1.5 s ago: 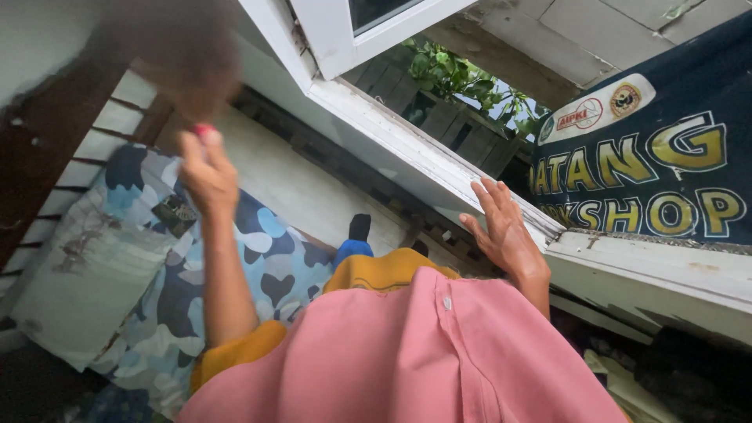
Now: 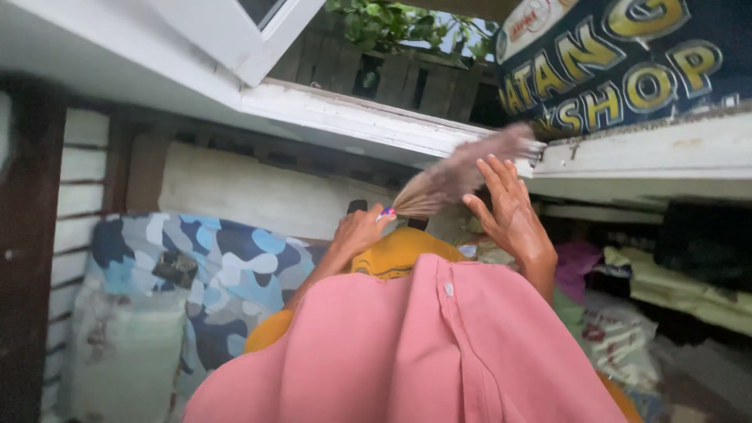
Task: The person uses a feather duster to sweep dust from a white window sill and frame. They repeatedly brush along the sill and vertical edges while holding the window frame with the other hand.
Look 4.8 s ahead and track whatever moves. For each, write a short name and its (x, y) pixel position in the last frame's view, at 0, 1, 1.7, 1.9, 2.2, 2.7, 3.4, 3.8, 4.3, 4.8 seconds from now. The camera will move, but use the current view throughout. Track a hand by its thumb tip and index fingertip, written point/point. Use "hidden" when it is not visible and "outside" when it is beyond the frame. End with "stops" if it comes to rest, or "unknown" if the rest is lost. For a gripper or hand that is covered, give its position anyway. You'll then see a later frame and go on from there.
brown feather duster: (447, 182) (528, 156) (656, 175) (548, 171) (554, 141) outside outside outside outside (215, 68)
left hand: (386, 213)/(376, 215) (455, 183)/(438, 186) (575, 212)/(567, 211) (499, 198)/(486, 215) (473, 179)/(456, 180) (306, 26)/(301, 39) outside outside outside (170, 131)/(153, 141)
right hand: (465, 199)/(478, 163) (526, 271)/(561, 256) (535, 273)/(570, 261) (535, 272)/(569, 260) (526, 254)/(557, 235) (497, 202)/(520, 174) (480, 173)/(500, 145) (482, 178)/(505, 153) (462, 161)/(481, 131) (426, 165)/(434, 128)

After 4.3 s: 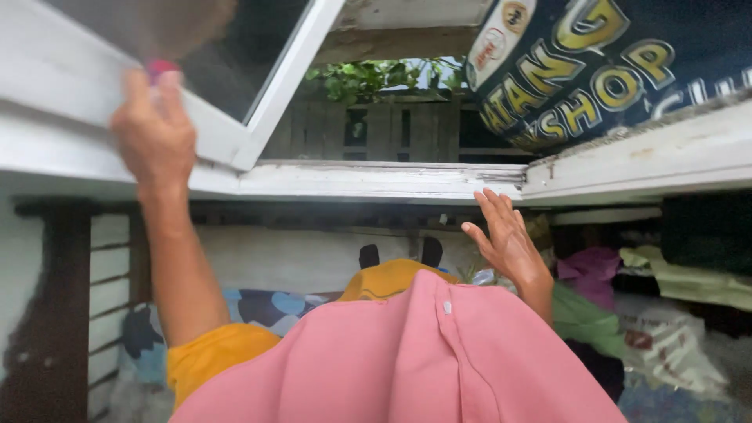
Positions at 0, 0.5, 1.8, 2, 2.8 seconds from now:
brown feather duster: (174, 24) (230, 194) (145, 262) (243, 252) (326, 219)
left hand: (173, 80)/(164, 90) (199, 259)/(185, 269) (198, 311)/(200, 313) (285, 308)/(287, 315) (308, 277)/(316, 291)
right hand: (465, 229)/(476, 196) (433, 239)/(433, 203) (419, 257)/(413, 220) (421, 260)/(416, 223) (438, 261)/(430, 223)

